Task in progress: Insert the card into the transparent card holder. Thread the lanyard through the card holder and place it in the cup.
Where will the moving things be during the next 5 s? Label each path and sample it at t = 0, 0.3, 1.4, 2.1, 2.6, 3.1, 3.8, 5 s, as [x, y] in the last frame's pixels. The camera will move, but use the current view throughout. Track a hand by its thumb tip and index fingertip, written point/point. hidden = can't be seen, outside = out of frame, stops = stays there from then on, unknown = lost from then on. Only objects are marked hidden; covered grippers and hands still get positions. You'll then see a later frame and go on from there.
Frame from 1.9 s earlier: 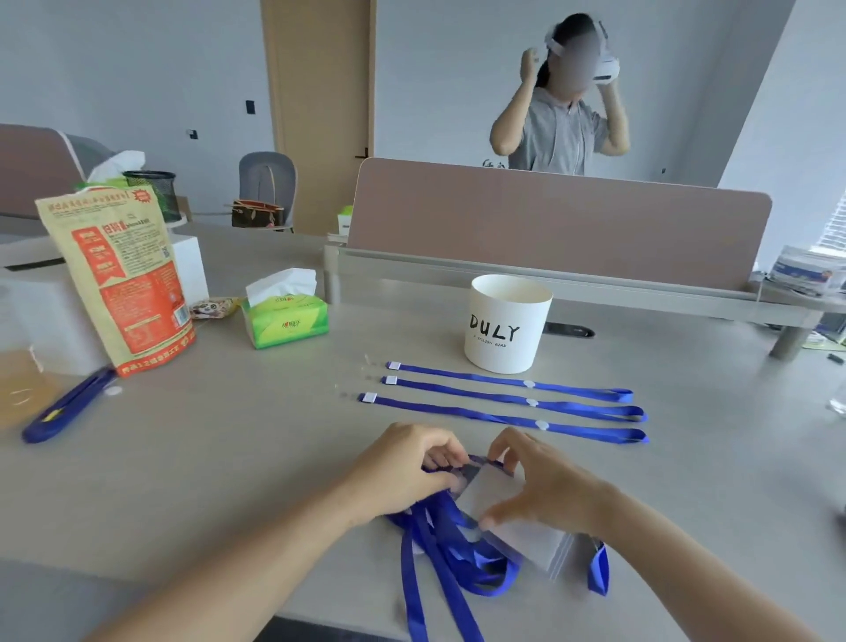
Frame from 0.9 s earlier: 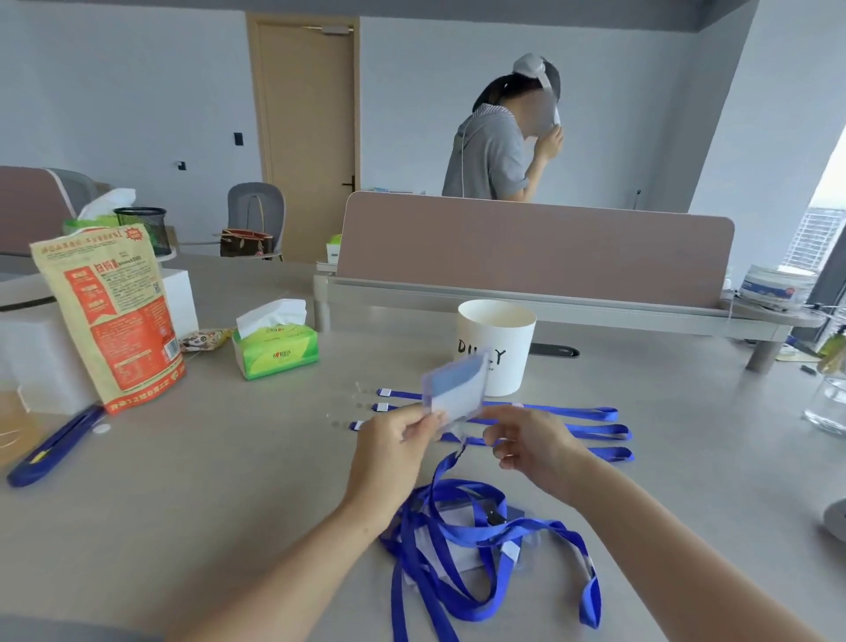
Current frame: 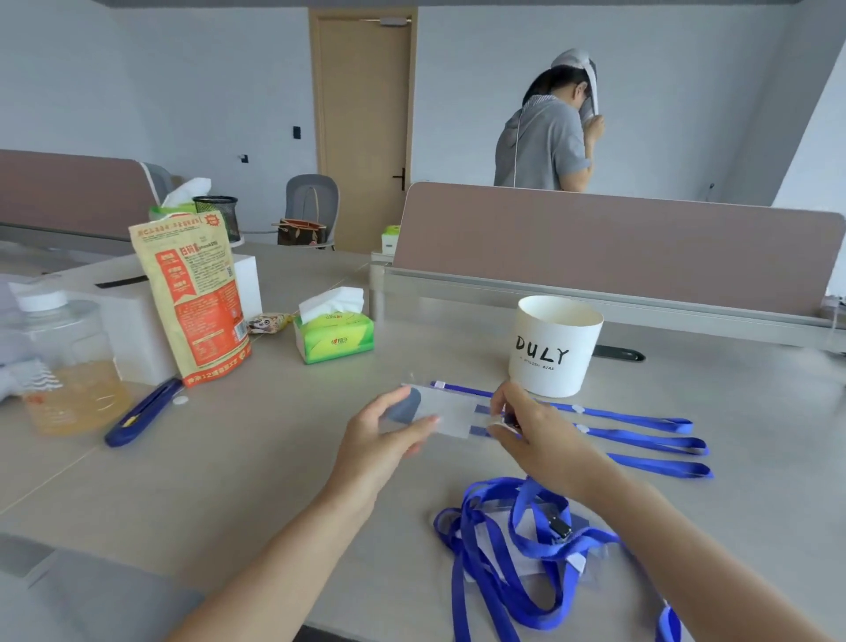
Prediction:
clear card holder with white card: [436, 410] [453, 431] hidden [415, 434] [426, 421] [430, 408] [439, 421] [403, 470]
blue lanyard: [575, 540] [603, 549] [586, 551] [629, 565] [639, 559] [636, 554] [571, 560] [508, 473]
left hand: [439, 417]/[414, 385] [436, 414]/[405, 443] [469, 440]/[470, 437] [468, 447]/[456, 460] [454, 436]/[455, 436] [450, 433]/[453, 422] [446, 410]/[448, 411] [460, 391]/[487, 416]
right hand: [490, 425]/[494, 417] [515, 422]/[523, 434] [482, 447]/[472, 462] [477, 448]/[461, 460] [467, 435]/[458, 446] [464, 427]/[458, 442] [478, 418]/[477, 435] [491, 372]/[489, 359]

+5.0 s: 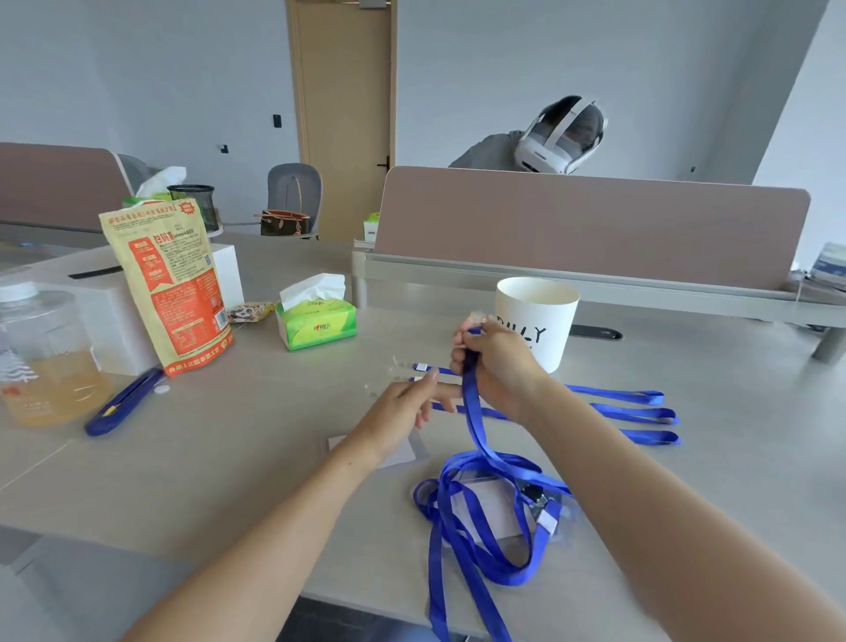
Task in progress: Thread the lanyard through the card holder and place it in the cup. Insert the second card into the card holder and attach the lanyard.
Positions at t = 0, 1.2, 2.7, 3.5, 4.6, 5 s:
clear card holder with white card: [385, 451] [385, 451] [385, 451] [367, 453] [423, 388] [426, 386]
blue lanyard: [482, 443] [525, 351] hidden hidden hidden hidden
blue lanyard with white slider: [634, 437] [634, 437] [634, 437] [544, 419] [618, 434] [617, 428]
left hand: [436, 368]/[463, 391] [494, 301]/[505, 292] [492, 282]/[484, 274] [400, 454]/[387, 405] [448, 407]/[441, 359] [447, 407]/[445, 354]
right hand: [467, 349]/[463, 335] [513, 344]/[525, 352] [515, 287]/[508, 283] [400, 392]/[396, 389] [476, 379]/[465, 384] [472, 379]/[461, 387]

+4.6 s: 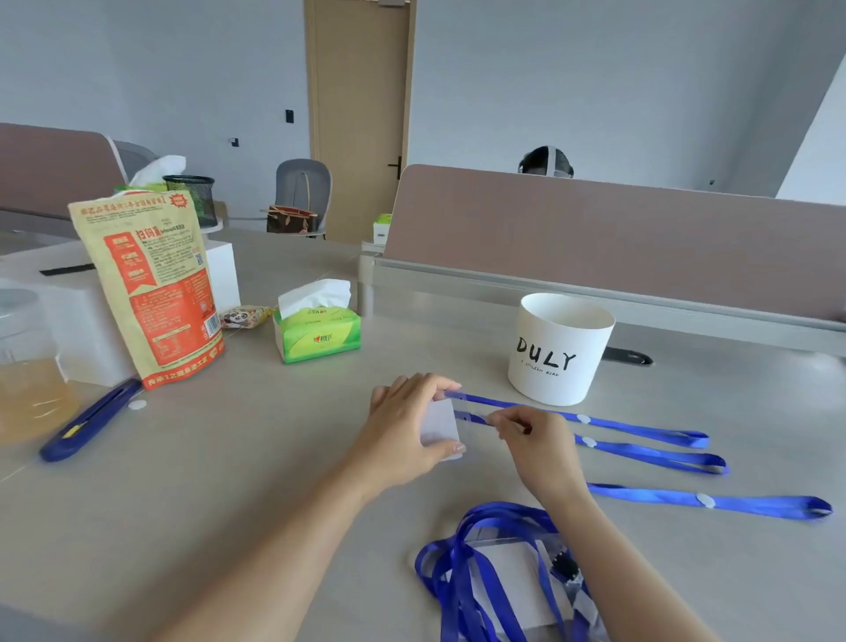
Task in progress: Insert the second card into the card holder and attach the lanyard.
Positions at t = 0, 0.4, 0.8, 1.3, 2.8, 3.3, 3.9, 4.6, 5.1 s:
clear card holder with white card: [438, 426] [442, 425] [443, 429] [443, 429] [445, 431] [446, 432] [450, 428] [258, 477] [172, 467]
blue lanyard with white slider: [674, 498] [675, 492] [679, 487] [660, 474] [647, 469] [645, 471] [661, 477] [516, 414] [361, 375]
left hand: [464, 447]/[458, 389] [463, 447]/[463, 384] [466, 450]/[467, 388] [463, 437]/[470, 388] [464, 434]/[456, 432] [458, 437]/[454, 435] [459, 413]/[459, 414] [259, 414]/[293, 430] [150, 426]/[181, 422]
right hand: [497, 413]/[484, 418] [493, 415]/[480, 423] [496, 414]/[482, 426] [475, 425]/[473, 434] [472, 428]/[466, 433] [474, 427]/[464, 431] [492, 426]/[484, 429] [541, 401]/[530, 401] [422, 327]/[438, 351]

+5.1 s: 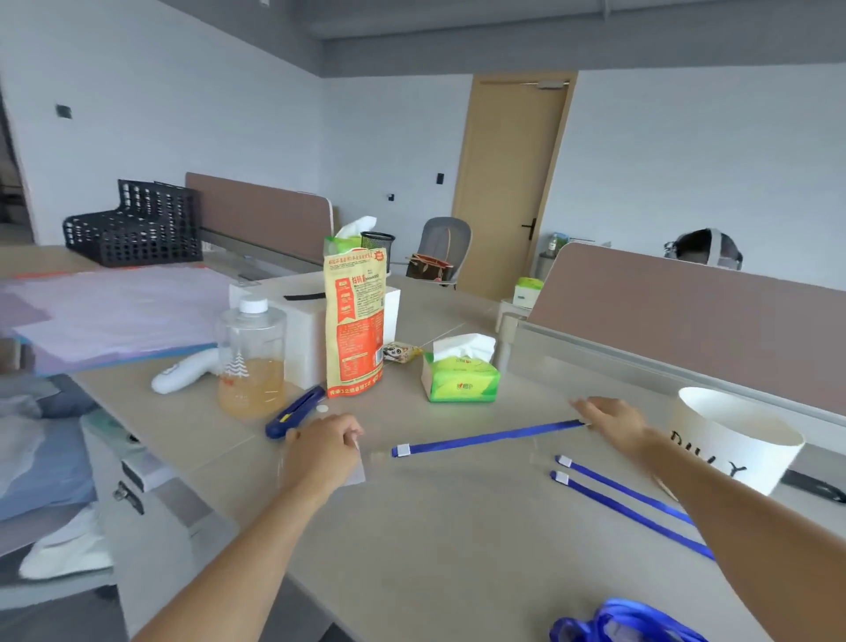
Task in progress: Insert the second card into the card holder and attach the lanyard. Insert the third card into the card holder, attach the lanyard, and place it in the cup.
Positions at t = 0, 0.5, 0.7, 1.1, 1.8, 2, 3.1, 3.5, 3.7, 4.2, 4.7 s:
clear card holder with white card: [346, 467] [326, 469] [325, 467] [318, 468] stops
blue lanyard with white slider: [516, 433] [492, 437] [493, 435] [514, 444] stops
clear card holder with white card: outside outside outside outside outside outside [692, 599] [685, 515] [676, 535] [691, 579] [685, 550]
blue lanyard: [628, 622] [628, 622] [628, 622] [628, 622] outside [634, 640] [732, 626] outside outside outside outside
left hand: [339, 430]/[358, 433] [335, 433]/[346, 430] [339, 431]/[354, 424] [493, 425]/[496, 421] [673, 616]/[665, 605] [643, 582]/[641, 576] [675, 522]/[670, 515] [686, 513]/[682, 502] [659, 518]/[651, 530] [699, 573]/[681, 550] [676, 555]/[661, 554]
right hand: [572, 399]/[583, 426] [547, 431]/[546, 426] [545, 420]/[539, 414] [559, 415]/[559, 414] outside outside [764, 572]/[731, 547] [719, 540]/[748, 551] [700, 544]/[697, 557] [693, 567]/[693, 583] [685, 559]/[670, 563]

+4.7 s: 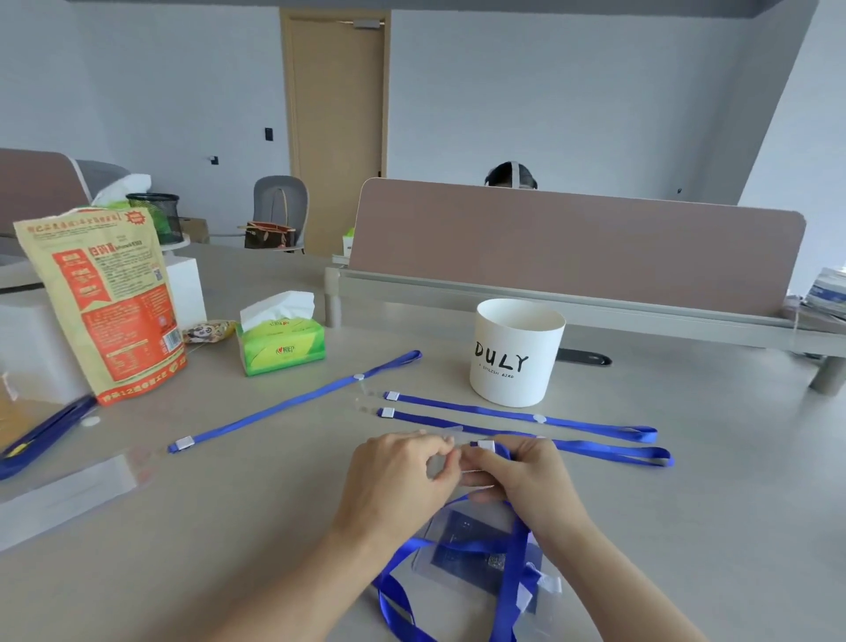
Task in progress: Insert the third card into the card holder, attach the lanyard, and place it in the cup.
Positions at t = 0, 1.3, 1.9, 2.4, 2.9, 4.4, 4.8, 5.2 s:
clear card holder with white card: [443, 443] [429, 426] [414, 405] [414, 409] [347, 487] stops
blue lanyard: [516, 549] [497, 566] [498, 555] [504, 541] [483, 548] [457, 431] [522, 305] [517, 303]
left hand: [456, 449]/[451, 452] [447, 437]/[447, 434] [436, 420]/[436, 420] [437, 416]/[424, 417] [397, 455]/[380, 443] [452, 358]/[462, 339] [494, 295]/[493, 286] [499, 300]/[503, 299]
right hand: [467, 449]/[457, 457] [457, 435]/[456, 453] [463, 429]/[456, 440] [467, 422]/[462, 425] [438, 419]/[432, 420] [433, 443]/[447, 447] [523, 295]/[542, 298] [511, 307]/[521, 304]

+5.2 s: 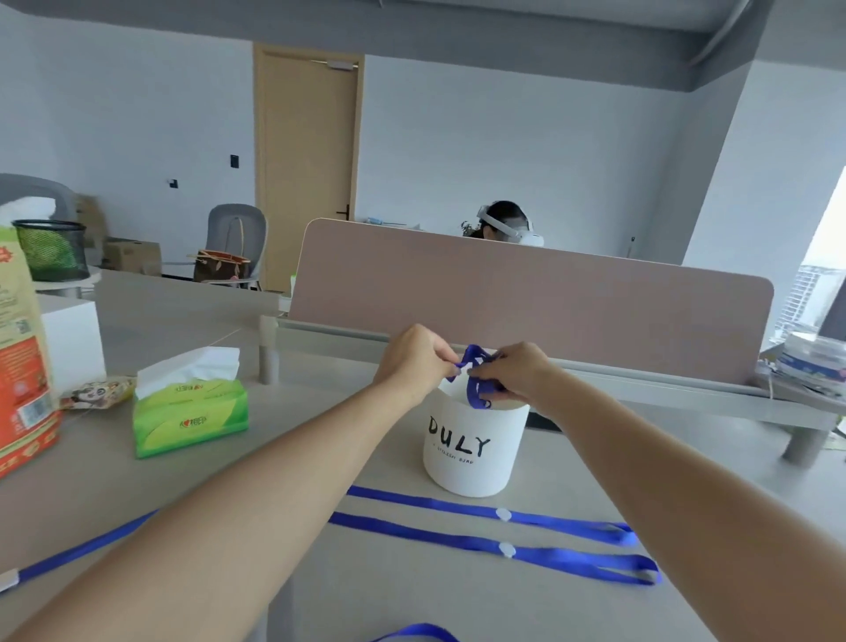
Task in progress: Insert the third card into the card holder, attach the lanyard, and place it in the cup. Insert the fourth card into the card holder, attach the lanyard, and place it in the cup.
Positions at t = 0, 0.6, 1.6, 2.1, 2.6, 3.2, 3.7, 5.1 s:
clear card holder with white card: outside outside [171, 630] [251, 584] [333, 557] [329, 551] [325, 541] [323, 547]
blue lanyard with white slider: [496, 547] [496, 547] [495, 543] [549, 574] [580, 594] [583, 592] [574, 598] [566, 607]
left hand: [457, 370]/[461, 368] [447, 363]/[447, 349] outside/[230, 545] [313, 597]/[303, 496] [359, 598]/[370, 485] [357, 593]/[369, 482] [359, 560]/[365, 510] [344, 551]/[339, 546]
right hand: [471, 377]/[482, 374] [476, 370]/[463, 367] [311, 514]/[308, 491] [358, 538]/[362, 533] [391, 533]/[381, 548] [379, 540]/[375, 552] [361, 551]/[356, 553] [366, 549]/[351, 553]

